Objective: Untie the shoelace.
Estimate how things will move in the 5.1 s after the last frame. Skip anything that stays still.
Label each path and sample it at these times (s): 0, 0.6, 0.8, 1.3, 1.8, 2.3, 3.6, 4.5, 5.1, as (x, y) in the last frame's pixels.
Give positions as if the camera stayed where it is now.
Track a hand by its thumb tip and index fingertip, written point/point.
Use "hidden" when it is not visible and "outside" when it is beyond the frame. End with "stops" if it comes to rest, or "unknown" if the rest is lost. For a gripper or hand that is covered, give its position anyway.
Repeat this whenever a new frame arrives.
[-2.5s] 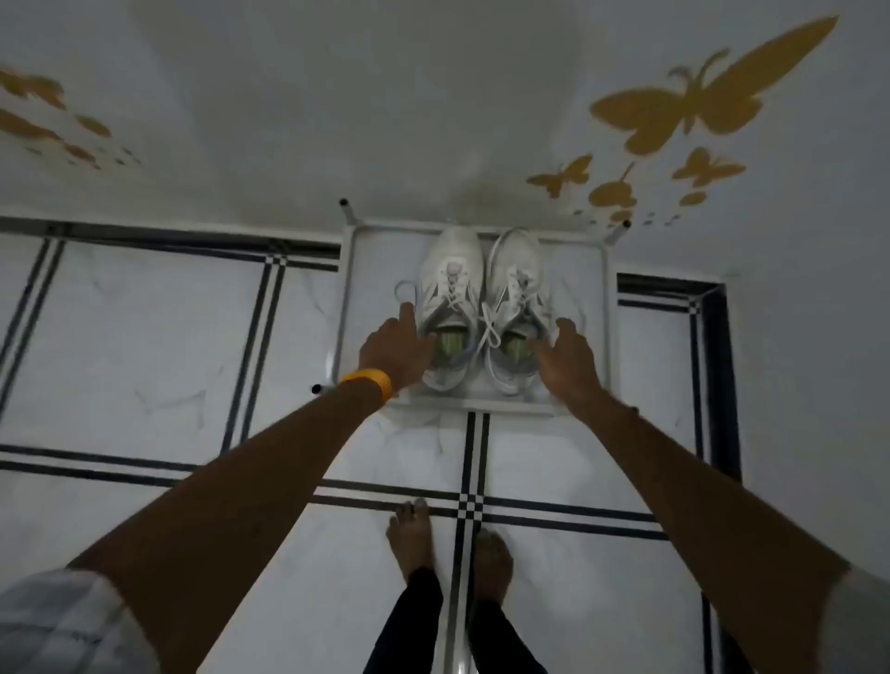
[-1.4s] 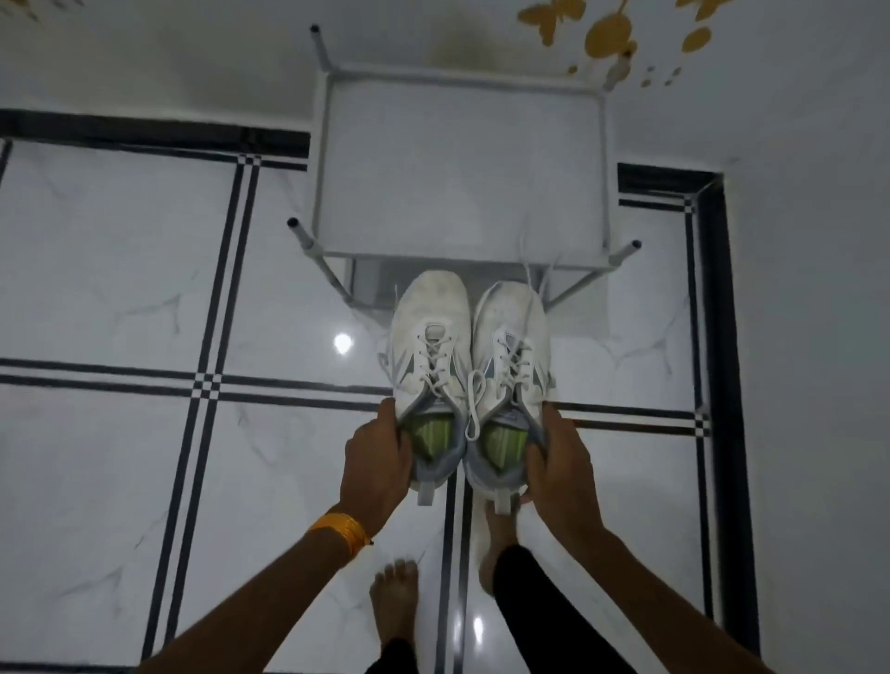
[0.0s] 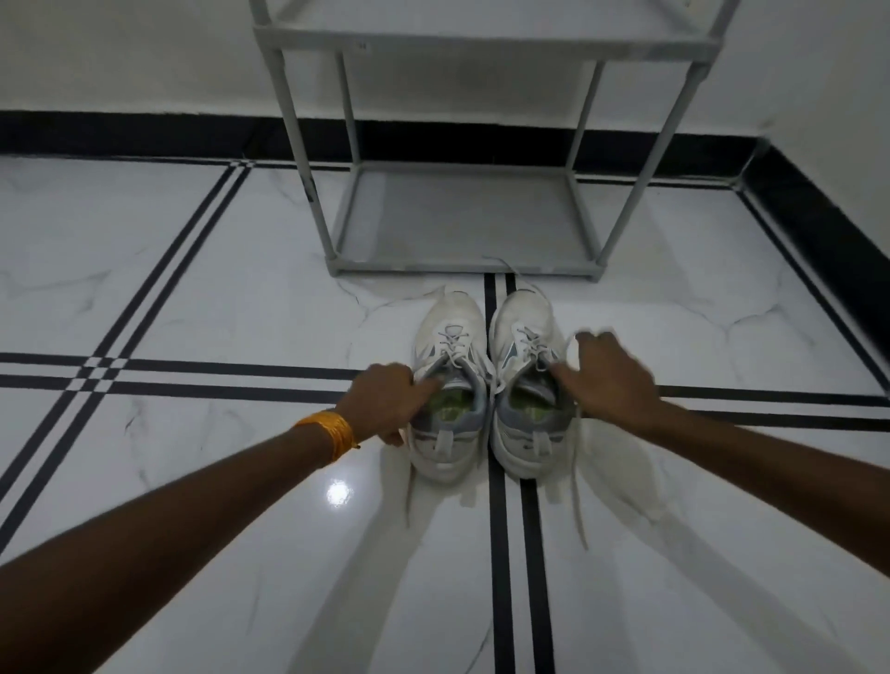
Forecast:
white and grey sneaker: (449, 386) (451, 386) (450, 388) (452, 394) (453, 397) (434, 403) (467, 402) stops
left hand: (440, 376)/(417, 403) (426, 344)/(424, 352) (435, 354)/(432, 360) (444, 367)/(428, 382) (460, 381)/(435, 386) (447, 314)/(426, 346) (491, 314)/(493, 284) (494, 270)/(492, 283) (377, 330)/(364, 330)
right hand: (554, 362)/(573, 351) (474, 366)/(475, 367) (464, 369)/(475, 379) (477, 373)/(480, 372) (464, 382)/(490, 374) (517, 299)/(538, 323) (498, 176)/(496, 205) (503, 245)/(508, 253) (596, 342)/(622, 328)

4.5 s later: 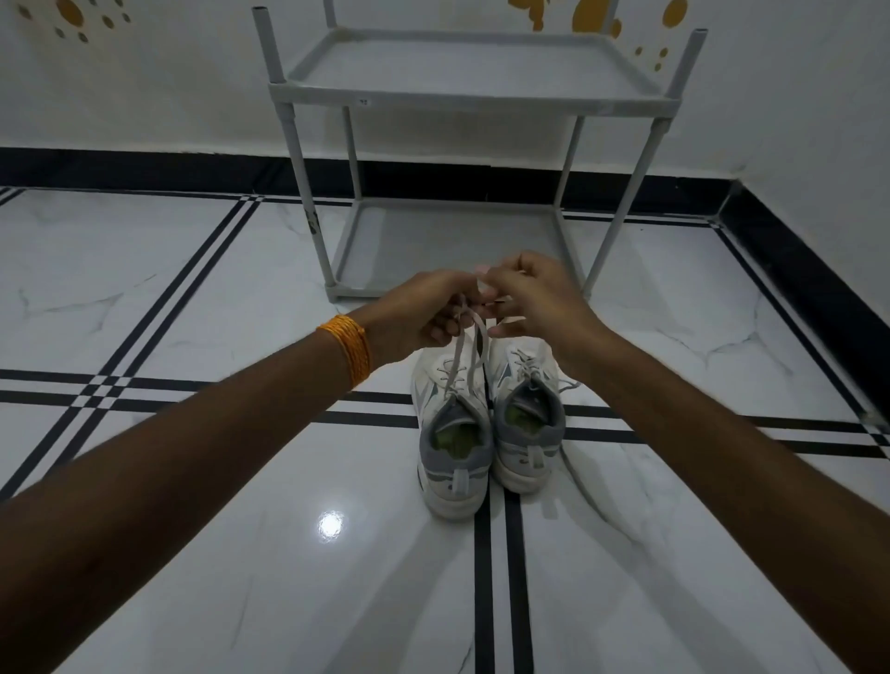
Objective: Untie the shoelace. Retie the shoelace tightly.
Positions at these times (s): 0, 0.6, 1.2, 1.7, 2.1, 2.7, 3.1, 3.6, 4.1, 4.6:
white and grey sneaker: (453, 417) (452, 419) (454, 422) (449, 423) (443, 425) stops
left hand: (476, 296)/(474, 308) (371, 352)/(358, 352) (444, 392)/(445, 391) (415, 416)/(438, 381) (404, 419)/(416, 402) (421, 338)/(435, 356) (446, 357)/(456, 356) (456, 365)/(448, 367) (459, 375)/(447, 368) (446, 370)/(451, 376)
right hand: (483, 274)/(489, 282) (576, 366)/(599, 352) (480, 395)/(476, 393) (489, 404)/(486, 409) (480, 411)/(482, 415) (476, 340)/(461, 349) (465, 364)/(450, 354) (465, 369)/(469, 355) (468, 376)/(457, 371) (465, 371)/(465, 384)

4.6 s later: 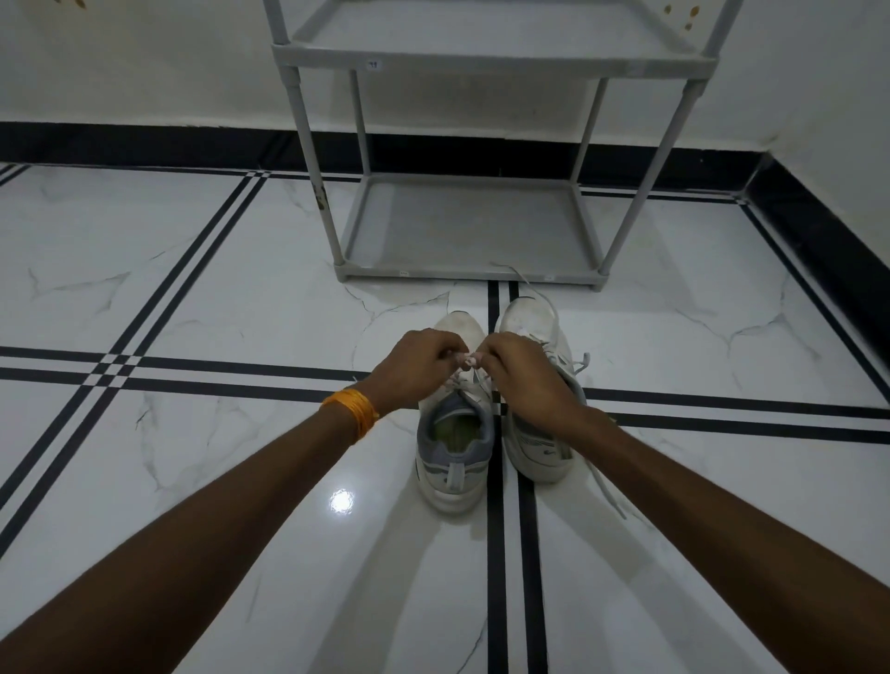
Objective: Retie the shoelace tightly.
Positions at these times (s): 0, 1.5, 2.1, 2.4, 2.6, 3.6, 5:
white and grey sneaker: (456, 413) (453, 410) (453, 413) (453, 416) (451, 416) (433, 409) (433, 409)
white and grey sneaker: (538, 391) (538, 391) (538, 391) (538, 391) (538, 391) (544, 391) (549, 412)
left hand: (459, 352)/(465, 358) (384, 386)/(382, 390) (448, 397)/(456, 374) (415, 409)/(425, 399) (407, 408)/(422, 399) (531, 368)/(527, 364) (545, 302)/(506, 317)
right hand: (479, 353)/(478, 366) (541, 394)/(547, 393) (482, 409)/(474, 391) (487, 414)/(476, 391) (481, 419)/(473, 390) (574, 372)/(567, 363) (577, 324)/(599, 354)

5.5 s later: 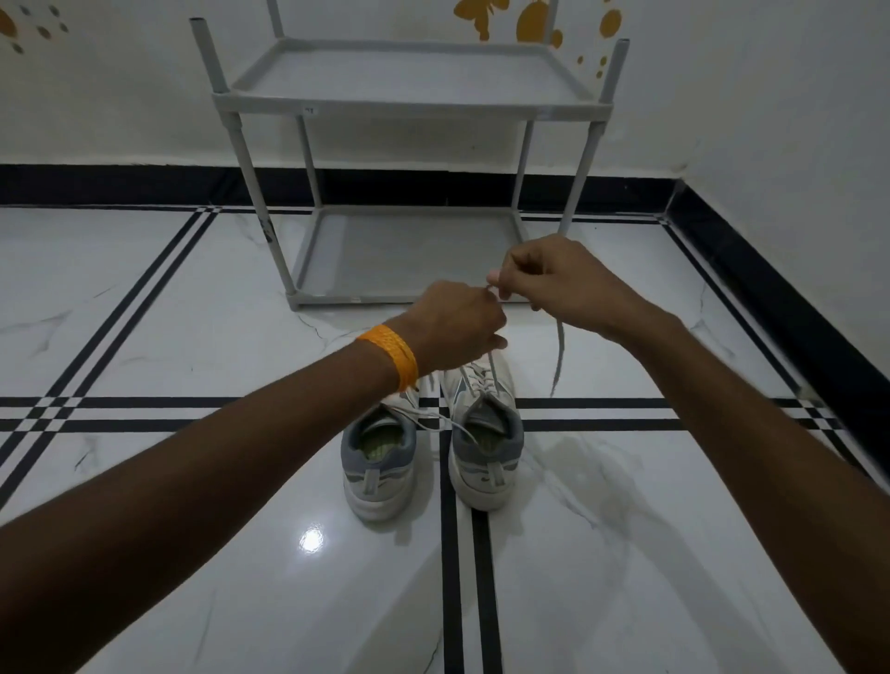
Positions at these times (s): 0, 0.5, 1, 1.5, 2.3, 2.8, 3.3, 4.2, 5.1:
left hand: (511, 333)/(485, 323) (497, 276)/(497, 312) (504, 310)/(496, 294) (494, 306)/(500, 322) (389, 363)/(390, 363) (466, 389)/(463, 390) (471, 388)/(453, 391) (442, 378)/(429, 392) (480, 370)/(484, 366)
right hand: (491, 275)/(504, 295) (511, 288)/(516, 303) (551, 222)/(538, 233) (503, 317)/(504, 319) (578, 351)/(598, 366) (508, 395)/(505, 400) (500, 395)/(500, 405) (521, 395)/(517, 404) (492, 376)/(483, 365)

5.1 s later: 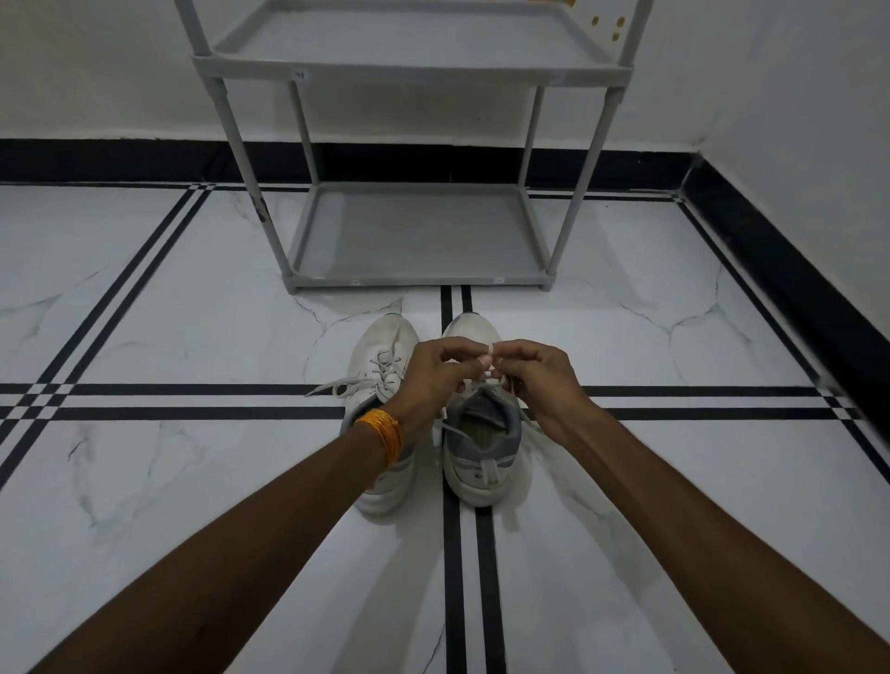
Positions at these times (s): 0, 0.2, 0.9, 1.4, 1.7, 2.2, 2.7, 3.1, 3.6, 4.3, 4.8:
left hand: (485, 360)/(489, 355) (494, 362)/(473, 351) (490, 365)/(478, 359) (481, 360)/(486, 366) (477, 361)/(488, 375) (444, 356)/(447, 355) (431, 382)/(432, 378) (452, 366)/(444, 372) (460, 407)/(483, 360) (444, 390)/(459, 371) (450, 396)/(461, 374)
right hand: (497, 365)/(488, 353) (490, 364)/(500, 358) (489, 370)/(485, 360) (501, 363)/(504, 366) (492, 369)/(494, 350) (533, 364)/(537, 373) (562, 414)/(561, 416) (538, 402)/(537, 405) (493, 395)/(495, 382) (508, 409)/(510, 391) (516, 405)/(518, 396)

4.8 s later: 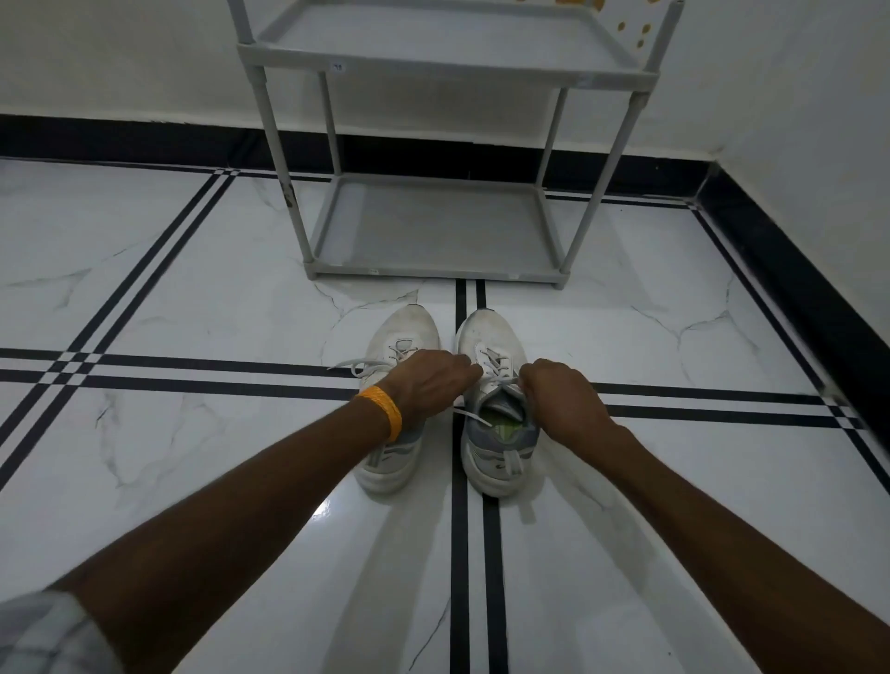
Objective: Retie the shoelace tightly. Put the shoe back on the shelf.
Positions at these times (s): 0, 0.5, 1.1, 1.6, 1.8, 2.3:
white and grey sneaker: (396, 400) (397, 395) (430, 246) outside outside outside
white and grey sneaker: (495, 402) (484, 395) (534, 259) outside outside outside
left hand: (463, 383)/(474, 363) (378, 399)/(367, 366) (403, 266)/(389, 223) outside outside outside
right hand: (526, 395)/(529, 387) (505, 404)/(513, 398) (586, 289)/(573, 271) outside outside outside

